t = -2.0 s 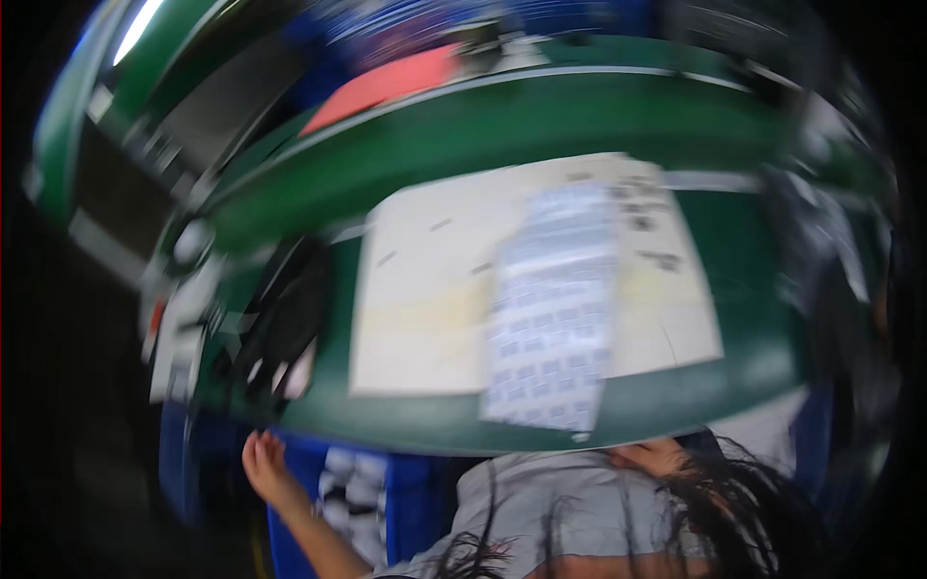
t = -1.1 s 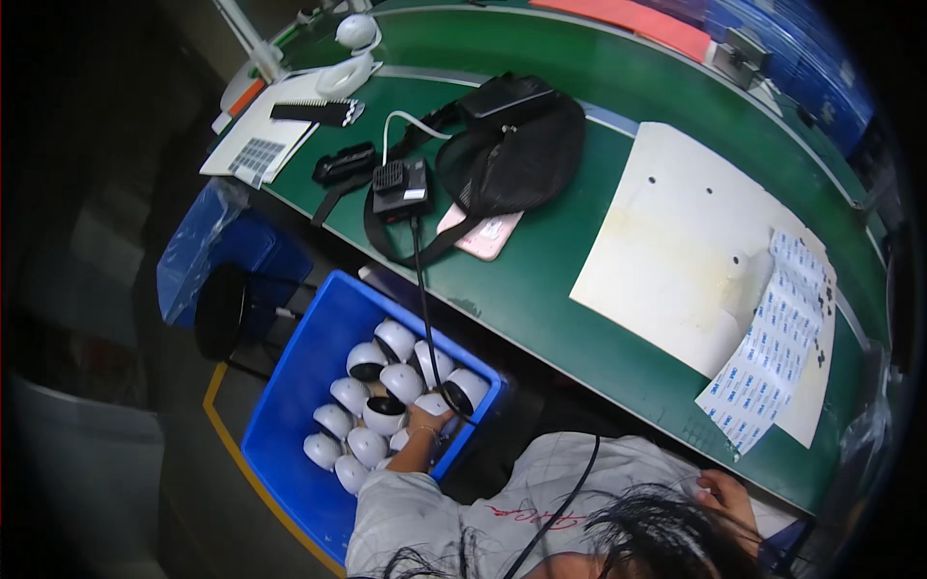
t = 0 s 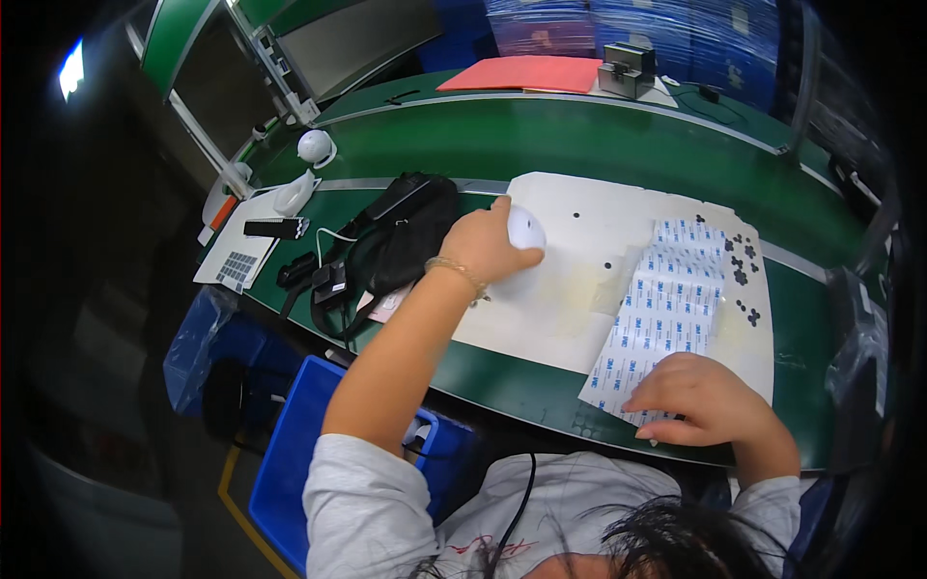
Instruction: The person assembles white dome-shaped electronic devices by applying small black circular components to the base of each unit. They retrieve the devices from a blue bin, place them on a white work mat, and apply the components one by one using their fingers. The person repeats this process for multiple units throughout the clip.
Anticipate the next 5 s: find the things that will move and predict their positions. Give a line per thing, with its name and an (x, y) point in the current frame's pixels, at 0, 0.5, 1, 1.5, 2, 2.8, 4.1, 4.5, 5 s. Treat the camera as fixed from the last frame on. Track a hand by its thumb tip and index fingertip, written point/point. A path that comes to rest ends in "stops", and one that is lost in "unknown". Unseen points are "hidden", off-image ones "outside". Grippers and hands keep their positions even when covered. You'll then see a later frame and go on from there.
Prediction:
white dome-shaped device: (425, 440) (425, 440) (433, 443) (402, 450) (552, 368) (865, 219) (694, 285) stops
3M-backed sheet of black adhesive dots: (663, 318) (663, 318) (663, 318) (663, 318) (663, 318) (640, 289) (628, 385) (627, 402) (621, 404)
left hand: (533, 256)/(498, 202) (350, 414)/(347, 416) (441, 442)/(409, 440) (415, 447)/(374, 436) (531, 421)/(466, 305) (637, 197)/(637, 176) (638, 329)/(655, 314) (639, 370)/(642, 340) (633, 360)/(628, 346)
right hand: (644, 437)/(634, 413) (743, 381)/(740, 375) (734, 388)/(735, 386) (717, 373)/(717, 363) (671, 434)/(643, 298) (866, 261)/(850, 202) (700, 376)/(702, 320) (685, 374)/(691, 322) (699, 366)/(701, 349)

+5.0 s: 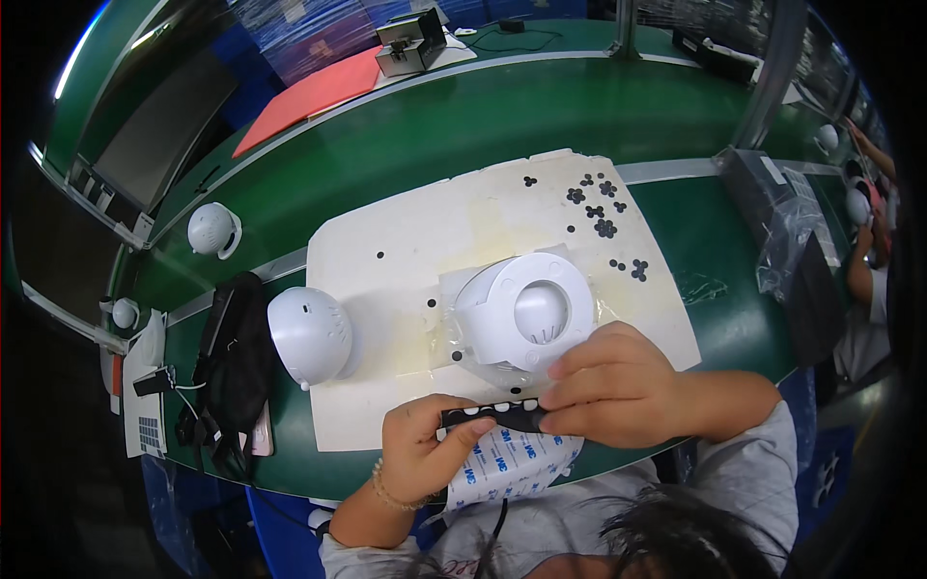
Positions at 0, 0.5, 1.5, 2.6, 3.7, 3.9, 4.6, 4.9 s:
white dome-shaped device: (524, 313) (524, 313) (524, 313) (531, 307) (508, 303) (517, 303) stops
3M-backed sheet of black adhesive dots: (510, 446) (520, 442) (516, 436) (538, 441) (544, 437) stops
left hand: (487, 425)/(475, 410) (494, 427)/(480, 408) (501, 423)/(486, 419) (505, 428)/(507, 410) (511, 427)/(512, 405) (513, 422)/(515, 400) stops
right hand: (563, 420)/(552, 412) (556, 412)/(534, 367) (571, 439)/(538, 434) (576, 286)/(568, 205) (558, 327)/(542, 309) (560, 360)/(559, 353) (556, 365)/(556, 358) (562, 382)/(557, 362)

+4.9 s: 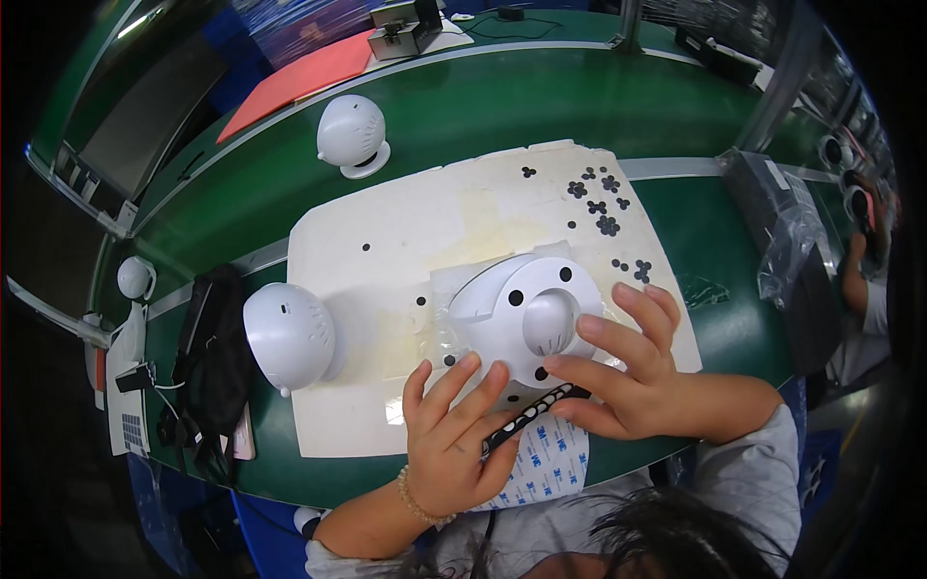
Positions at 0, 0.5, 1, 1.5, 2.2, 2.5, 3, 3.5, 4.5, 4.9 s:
white dome-shaped device: (524, 318) (530, 318) (531, 318) (534, 316) (633, 94) (776, 130) stops
white dome-shaped device: (352, 135) (352, 135) (352, 135) (352, 135) (352, 135) (464, 82) (501, 253) (519, 321) stops
3M-backed sheet of black adhesive dots: (540, 446) (547, 439) (548, 439) (547, 438) (539, 446) (529, 446) (526, 447) (533, 456) (524, 469) (535, 456)
left hand: (507, 430)/(510, 412) (505, 432)/(507, 412) (505, 429)/(504, 413) (505, 432)/(504, 416) (516, 431)/(510, 405) (510, 427)/(503, 405) (503, 423)/(496, 408) (504, 430)/(493, 419) (505, 434)/(489, 427) (512, 430)/(499, 414)
right hand: (562, 398)/(559, 378) (598, 358)/(599, 350) (593, 353)/(593, 341) (590, 333)/(574, 310) (579, 147)/(585, 146) (475, 150)/(478, 130) (562, 194)/(551, 196) (546, 392)/(547, 354) (540, 439)/(524, 427) (586, 375)/(566, 344)

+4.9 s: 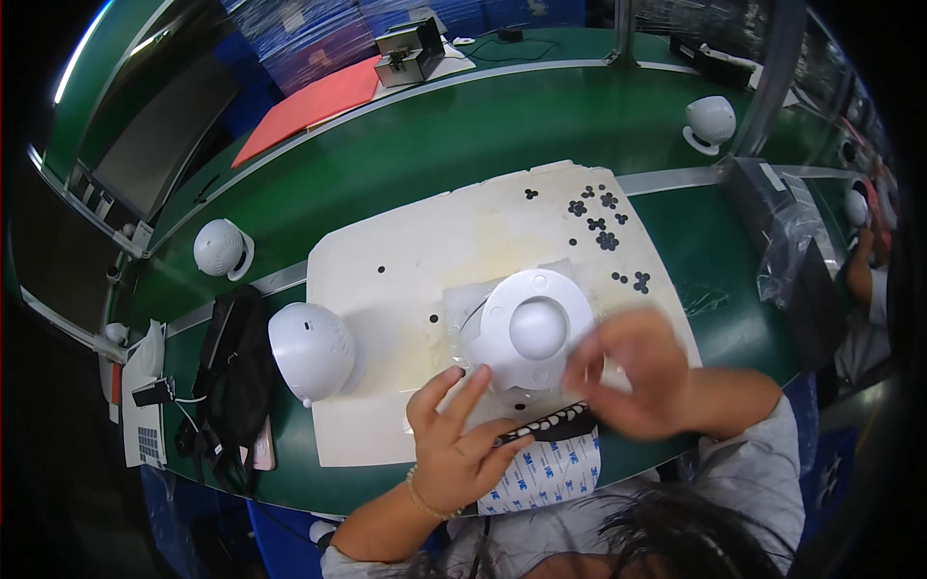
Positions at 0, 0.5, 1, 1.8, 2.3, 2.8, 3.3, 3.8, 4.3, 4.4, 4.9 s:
white dome-shaped device: (527, 329) (530, 336) (532, 335) (533, 336) (514, 346) (507, 345) (522, 338) (523, 337) (529, 338) stops
left hand: (523, 434)/(511, 419) (525, 443)/(514, 428) (525, 442)/(513, 428) (526, 447)/(513, 435) (529, 444)/(516, 432) (529, 444)/(516, 432) (528, 438)/(511, 429) (531, 438)/(510, 428) (537, 460)/(489, 457) (536, 462)/(488, 457) (536, 453)/(499, 450)
right hand: (589, 378)/(568, 347) (563, 297)/(555, 221) (564, 299)/(558, 233) (567, 307)/(559, 247) (533, 335)/(501, 284) (532, 350)/(500, 324) (563, 390)/(562, 377) (557, 399)/(563, 386) (548, 454)/(536, 427) (550, 452)/(542, 432) (580, 417)/(582, 416)

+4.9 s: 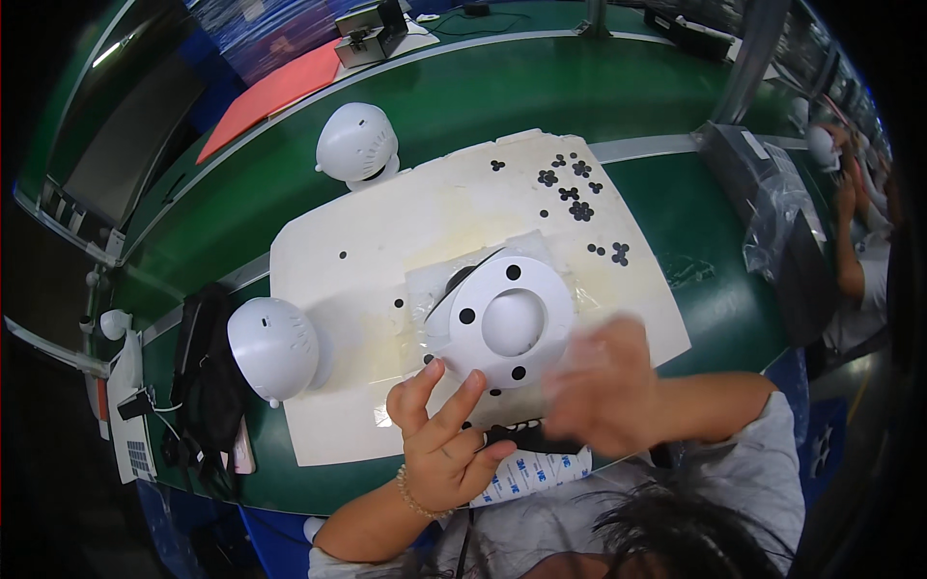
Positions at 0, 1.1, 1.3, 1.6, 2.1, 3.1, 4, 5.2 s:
white dome-shaped device: (501, 320) (499, 318) (502, 316) (533, 189) (614, 84) (765, 101) stops
white dome-shaped device: (356, 145) (356, 145) (356, 145) (356, 145) (356, 145) (489, 307) stops
3M-backed sheet of black adhesive dots: (533, 459) (539, 448) (540, 446) (535, 449) (538, 451) (536, 452) (520, 462) (504, 474)
left hand: (515, 444)/(476, 442) (513, 430)/(476, 435) (516, 431)/(477, 434) (519, 436)/(487, 432) (524, 436)/(515, 415) (507, 428)/(497, 416) (496, 431)/(481, 438) (514, 460)/(479, 455)
right hand: (560, 405)/(562, 404) (581, 336)/(582, 301) (556, 334)/(541, 306) (596, 177)/(577, 169) (579, 128)/(588, 127) (519, 261)/(516, 253) (514, 434)/(498, 421) (525, 474)/(490, 467)

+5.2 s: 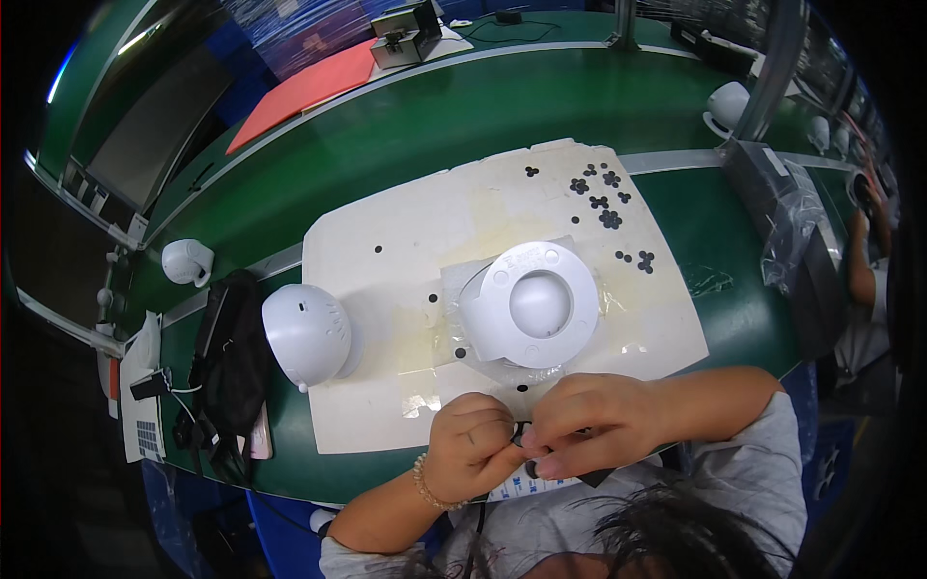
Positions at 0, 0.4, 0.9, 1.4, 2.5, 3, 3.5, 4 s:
3M-backed sheet of black adhesive dots: (532, 463) (561, 449) stops
left hand: (539, 451)/(506, 446) (543, 428)/(510, 428) (541, 431)/(507, 435) (544, 430)/(511, 430) (546, 424)/(511, 426) (546, 424)/(509, 429) (550, 437)/(519, 428) (534, 437)/(523, 419)
right hand: (553, 462)/(523, 452) (588, 270)/(571, 197) (585, 272)/(562, 199) (548, 295)/(524, 246) (562, 362)/(566, 360) (562, 367)/(566, 359) (564, 441)/(550, 387) (560, 443)/(533, 383)

